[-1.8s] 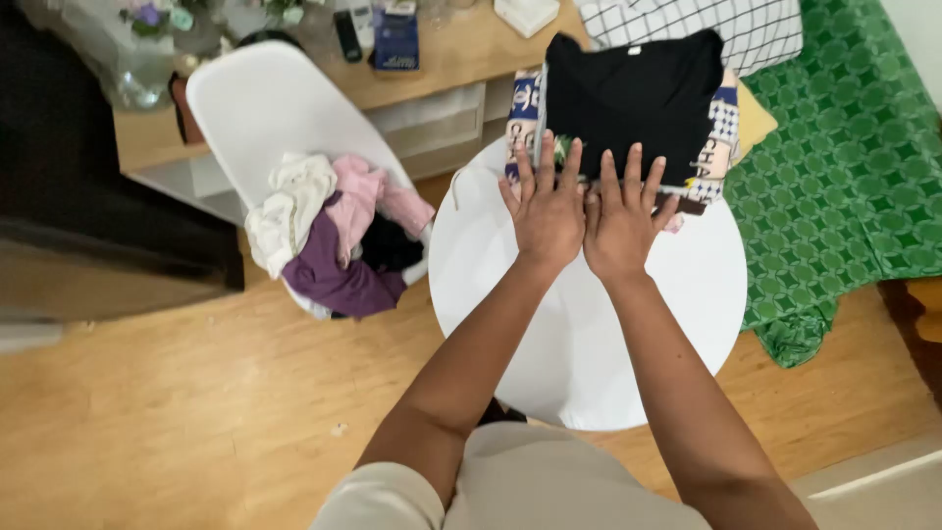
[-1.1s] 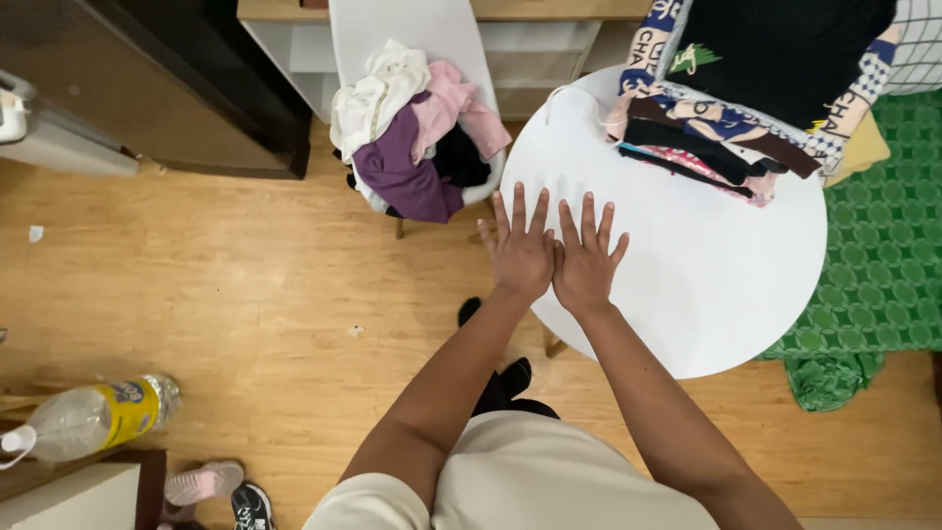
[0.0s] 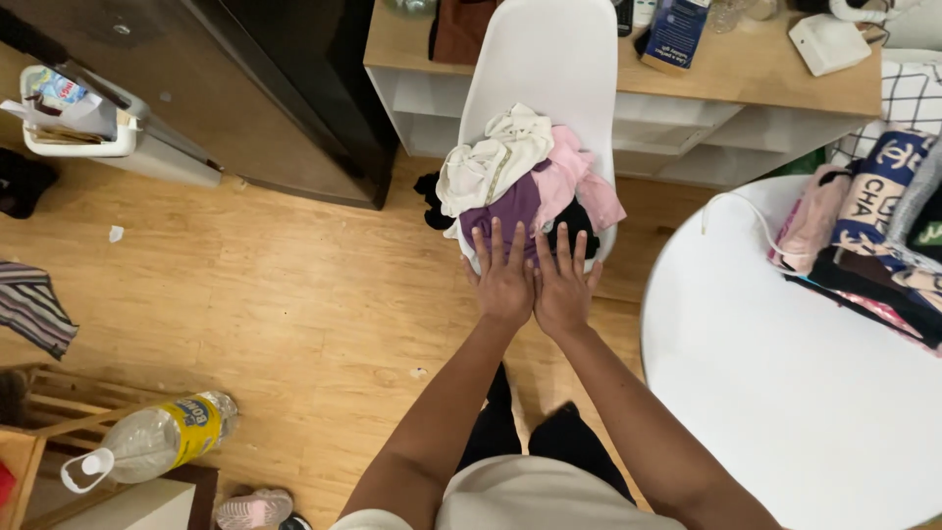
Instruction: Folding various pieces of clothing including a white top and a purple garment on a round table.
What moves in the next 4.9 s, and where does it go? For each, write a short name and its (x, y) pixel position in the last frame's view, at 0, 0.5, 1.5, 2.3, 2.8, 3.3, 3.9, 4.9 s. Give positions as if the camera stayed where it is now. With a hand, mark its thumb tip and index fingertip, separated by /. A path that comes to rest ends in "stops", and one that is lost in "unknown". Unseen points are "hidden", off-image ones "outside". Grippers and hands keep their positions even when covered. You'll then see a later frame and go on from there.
white top with gold trim: (493, 159) (493, 159) (493, 159) (468, 167) (544, 225) (694, 295) (859, 342) (731, 359)
left hand: (529, 261)/(521, 224) (501, 246)/(490, 217) (481, 177)/(478, 168) (501, 198)/(507, 157) (533, 222)/(536, 186) (618, 201)/(622, 183) (893, 277)/(894, 270) (655, 290)/(677, 279)
right hand: (535, 267)/(540, 233) (505, 248)/(505, 216) (484, 192)/(483, 155) (505, 188)/(503, 173) (586, 202)/(584, 185) (820, 326)/(822, 310) outside (813, 378)/(830, 358)

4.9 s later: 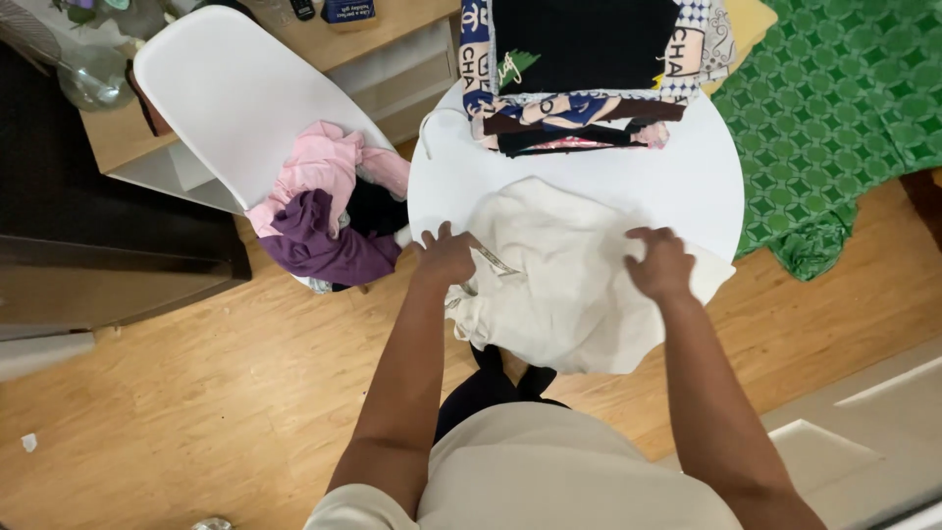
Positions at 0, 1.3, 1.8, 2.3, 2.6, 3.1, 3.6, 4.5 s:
white top with gold trim: (567, 280) (586, 284) (572, 282) (570, 281) (570, 284) (568, 280) (565, 278) (573, 282)
left hand: (460, 266)/(478, 244) (567, 193)/(576, 191) (526, 282)/(536, 274) (562, 284)/(552, 244) (536, 278)/(536, 253) (518, 264)/(508, 257) (536, 293)/(533, 284) (545, 256)/(557, 251)
right hand: (625, 261)/(630, 236) (596, 233)/(594, 222) (603, 304)/(598, 285) (614, 240)/(623, 211) (616, 244)/(618, 233) (631, 237)/(633, 220) (595, 278)/(583, 262) (580, 255)/(576, 239)

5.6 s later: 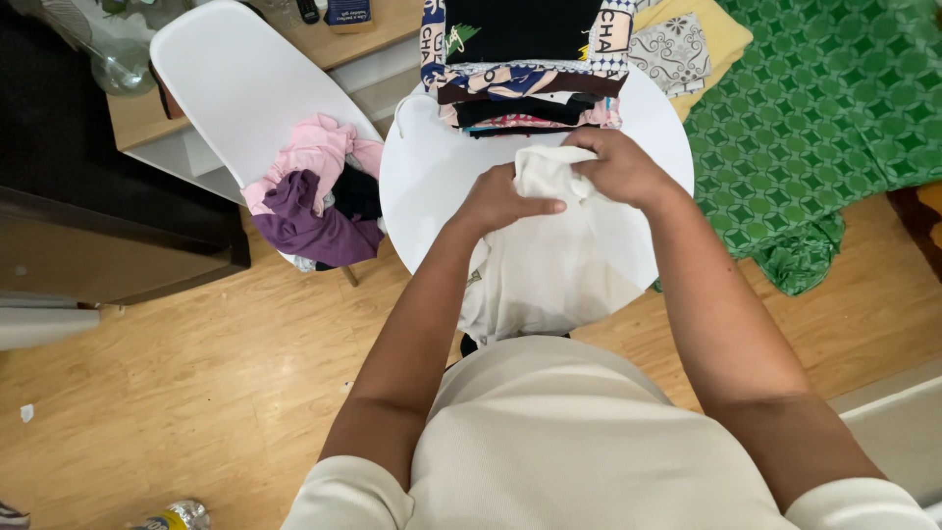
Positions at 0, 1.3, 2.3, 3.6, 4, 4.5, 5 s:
white top with gold trim: (548, 243) (555, 87) (545, 220) (525, 232) (522, 226) (531, 216) (515, 185)
right hand: (575, 175)/(564, 160) (816, 13)/(800, 4) (563, 278)/(548, 261) (565, 218)/(570, 211) (558, 222)/(559, 211) (581, 227)/(582, 216) (612, 178)/(614, 175)

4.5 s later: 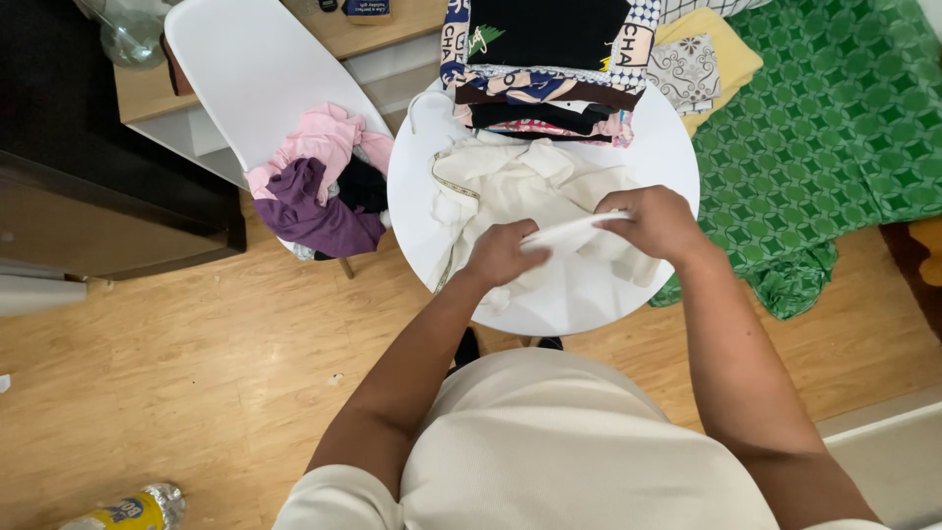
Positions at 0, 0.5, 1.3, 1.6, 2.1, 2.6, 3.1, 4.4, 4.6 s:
white top with gold trim: (548, 215) (535, 182) (516, 143) (543, 169) (549, 229) (553, 242) (553, 223) (546, 229) (548, 235)
left hand: (530, 249)/(534, 240) (412, 178)/(408, 164) (390, 122)/(384, 112) (417, 223)/(418, 200) (502, 302)/(474, 269) (479, 345)/(493, 317) (462, 204)/(480, 196) (487, 315)/(508, 300) (475, 321)/(485, 316)
right hand: (598, 229)/(600, 218) (634, 181)/(636, 178) (670, 159)/(653, 139) (665, 223)/(642, 211) (657, 302)/(639, 288) (685, 318)/(666, 313) (664, 229)/(673, 210) (561, 266)/(547, 259) (593, 278)/(603, 262)

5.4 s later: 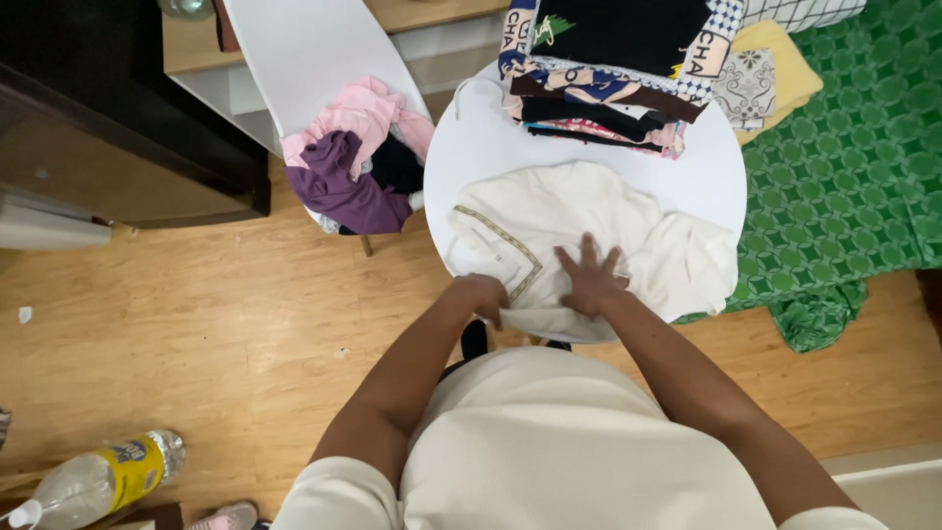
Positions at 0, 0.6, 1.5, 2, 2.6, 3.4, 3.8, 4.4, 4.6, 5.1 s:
white top with gold trim: (586, 247) (590, 242) (591, 251) (584, 187) (563, 215) (570, 197) (569, 197) (577, 237) (562, 261) (613, 61)
left hand: (501, 314)/(501, 298) (494, 195)/(478, 213) (569, 161)/(566, 144) (591, 51)/(580, 30) (612, 155)/(591, 152) (527, 77)/(546, 70) (536, 86)/(549, 68) (501, 207)/(495, 164) (457, 211)/(447, 192) (487, 0)/outside
right hand: (557, 302)/(554, 247) (563, 312)/(557, 258) (586, 178)/(597, 147) (646, 172)/(634, 138) (617, 142)/(632, 122) (669, 136)/(673, 129) (666, 132)/(670, 122) (677, 172)/(670, 164) (651, 253)/(648, 229) (890, 97)/(873, 75)

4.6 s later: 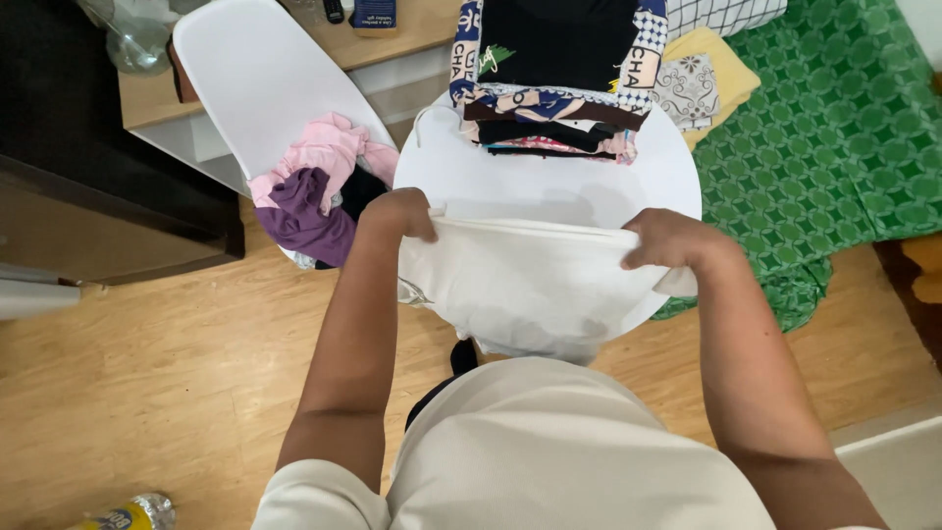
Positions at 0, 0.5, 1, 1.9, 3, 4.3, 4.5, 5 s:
white top with gold trim: (537, 280) (560, 92) (530, 243) (527, 242) (527, 237) (526, 249) (534, 248) (536, 255)
left hand: (431, 239)/(420, 220) (436, 44)/(412, 3) (460, 293)/(449, 262) (442, 209)/(435, 202) (450, 265)/(435, 257) (466, 281)/(444, 236) (444, 245)/(421, 212) (444, 204)/(416, 189)
right hand: (621, 265)/(616, 241) (814, 109)/(795, 91) (637, 333)/(617, 309) (635, 298)/(635, 283) (636, 282)/(652, 230) (580, 303)/(598, 261) (588, 293)/(608, 255) (509, 259)/(509, 225)

